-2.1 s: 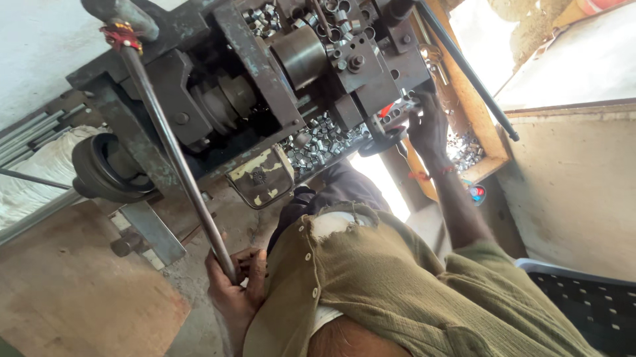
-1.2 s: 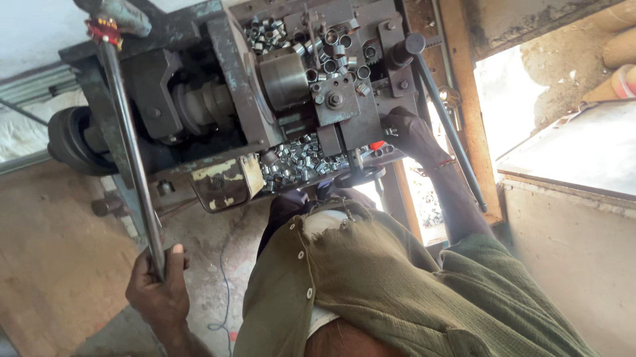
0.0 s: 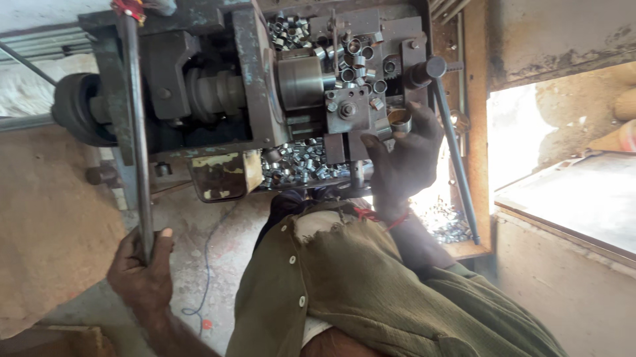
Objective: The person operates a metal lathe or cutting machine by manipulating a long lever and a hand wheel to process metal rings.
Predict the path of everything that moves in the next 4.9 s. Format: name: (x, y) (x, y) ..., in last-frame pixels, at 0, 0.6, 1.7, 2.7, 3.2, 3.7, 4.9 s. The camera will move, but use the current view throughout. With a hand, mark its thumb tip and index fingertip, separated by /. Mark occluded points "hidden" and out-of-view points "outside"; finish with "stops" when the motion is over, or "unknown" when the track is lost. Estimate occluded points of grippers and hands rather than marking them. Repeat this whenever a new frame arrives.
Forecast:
long steel lever: (137, 137) (141, 140) (140, 140) (147, 144) (149, 144) (150, 145) (141, 140)
heap of steel rings: (355, 61) (355, 61) (355, 61) (335, 57) (341, 44) hidden hidden
right hand: (362, 135)/(393, 132) (362, 137)/(402, 135) (368, 109)/(394, 41) (350, 78)/(342, 61) (341, 78)/(332, 67) (336, 69)/(330, 62) (363, 36)/(365, 22)

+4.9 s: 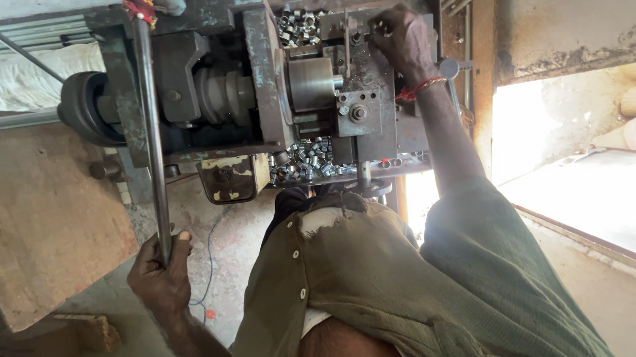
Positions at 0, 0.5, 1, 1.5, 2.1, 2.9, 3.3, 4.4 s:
long steel lever: (152, 139) (149, 136) (148, 137) (132, 135) (131, 148) (109, 164) (99, 147) (134, 138)
left hand: (184, 235)/(174, 233) (182, 234)/(169, 228) (181, 234)/(169, 228) (174, 240)/(163, 231) (172, 245)/(170, 240) (163, 247)/(160, 241) (160, 244)/(158, 237) (171, 238)/(162, 230)
right hand: (377, 29)/(378, 15) (397, 53)/(398, 50) (401, 78)/(398, 83) (434, 152)/(432, 156) (371, 166)/(374, 170) (373, 157)/(374, 167) (399, 136)/(413, 117) (403, 178)/(406, 187)

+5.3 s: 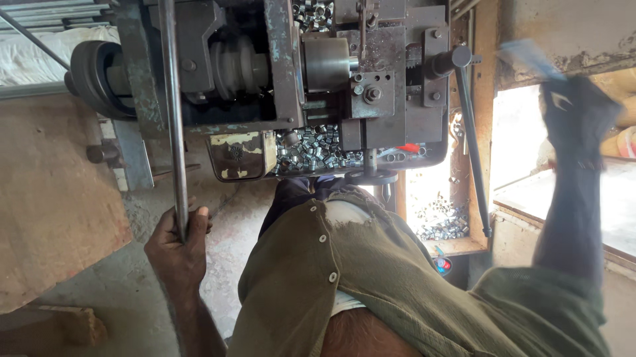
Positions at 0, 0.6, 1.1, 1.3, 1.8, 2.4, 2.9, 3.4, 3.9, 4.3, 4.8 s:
long steel lever: (175, 117) (171, 120) (169, 120) (168, 120) (169, 121) (169, 117) (168, 137) (169, 125) (175, 120) (186, 122) (180, 119)
black hand wheel: (371, 178) (371, 178) (371, 178) (371, 178) (371, 178) (371, 178) (371, 178) (382, 179) (386, 176) (393, 182) (389, 178)
short steel pipe: (539, 63) (387, 34) (383, 37) (382, 45) (399, 43) (430, 185) hidden hidden hidden hidden hidden
left hand: (203, 212)/(193, 202) (200, 215)/(187, 211) (199, 218)/(186, 216) (200, 218)/(186, 215) (199, 218)/(186, 214) (170, 229)/(165, 224) (118, 260)/(142, 236) (100, 253)/(105, 232) (100, 241)/(108, 219) (131, 228)/(125, 212) (108, 234)/(115, 212)
right hand: (522, 103)/(540, 108) (395, 47)/(423, 36) (392, 50)/(419, 37) (394, 55)/(419, 41) (411, 51)/(434, 46) (424, 188)/(419, 199) (414, 146)/(412, 153) (381, 182)/(373, 176) (363, 176)/(373, 162) (371, 175)/(387, 156) (367, 176)/(382, 156)

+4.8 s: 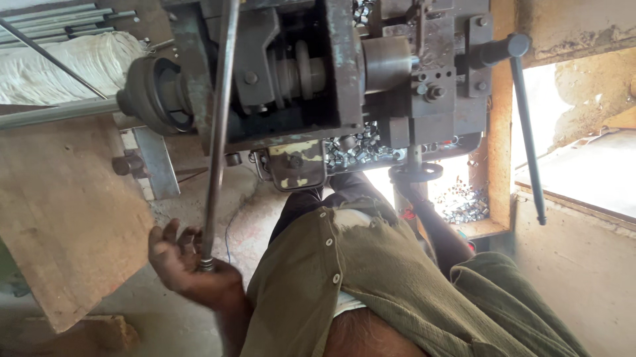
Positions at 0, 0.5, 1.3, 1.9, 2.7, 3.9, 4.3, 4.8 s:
long steel lever: (220, 129) (206, 126) (174, 138) (195, 144) (201, 146) (165, 138) (167, 139) (163, 145)
left hand: (162, 252)/(162, 228) (142, 274)/(141, 246) (88, 264)/(83, 260) (144, 261)/(148, 246) (174, 260)/(165, 250) (102, 259)/(94, 244) (99, 250)/(86, 241) (100, 256)/(81, 246)
right hand: (390, 170)/(404, 149) (381, 175)/(387, 153) (378, 186)/(384, 166) (377, 184)/(379, 164) (377, 184)/(377, 165) (417, 192)/(409, 189) (414, 202)/(407, 198) (386, 201)/(380, 205)

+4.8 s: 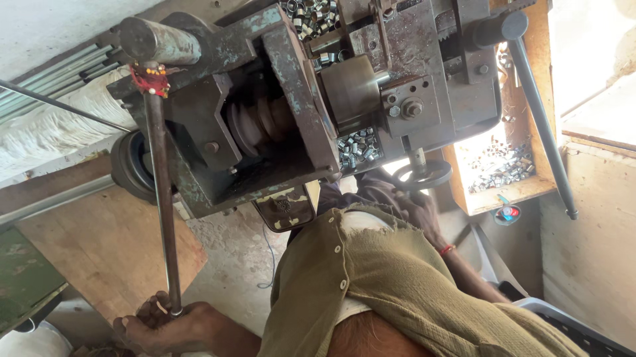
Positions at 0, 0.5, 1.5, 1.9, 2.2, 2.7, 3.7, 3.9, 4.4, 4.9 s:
left hand: (135, 321)/(122, 310) (130, 321)/(116, 308) (132, 319)/(122, 309) (121, 327)/(124, 313) (139, 333)/(130, 314) (141, 333)/(140, 313) (121, 327)/(129, 309) (121, 330)/(125, 311) (120, 329)/(123, 316) (122, 327)/(120, 313)
right hand: (402, 194)/(398, 196) (439, 183)/(423, 196) (457, 179)/(431, 196) (436, 176)/(430, 180) (402, 181)/(404, 186) (391, 182)/(402, 185) (436, 185)/(428, 191) (442, 182)/(434, 191) (443, 178)/(427, 194) (438, 187)/(429, 188)

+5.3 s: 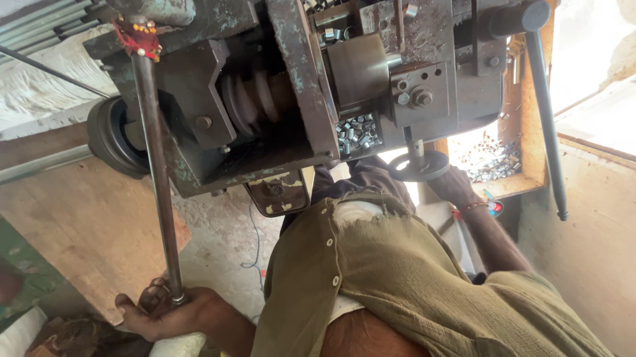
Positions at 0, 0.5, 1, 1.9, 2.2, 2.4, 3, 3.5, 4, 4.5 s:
left hand: (120, 318)/(117, 296) (97, 311)/(97, 299) (101, 310)/(98, 295) (103, 307)/(105, 296) (101, 312)/(102, 298) (111, 314)/(112, 295) (99, 312)/(100, 298) stops
right hand: (412, 170)/(418, 157) (405, 175)/(401, 174) (440, 172)/(428, 179) (401, 175)/(398, 183) (429, 178)/(422, 180) (394, 179)/(398, 175) (428, 169)/(420, 174) (451, 176)/(425, 187) (463, 171)/(434, 189) (395, 174)/(399, 175)

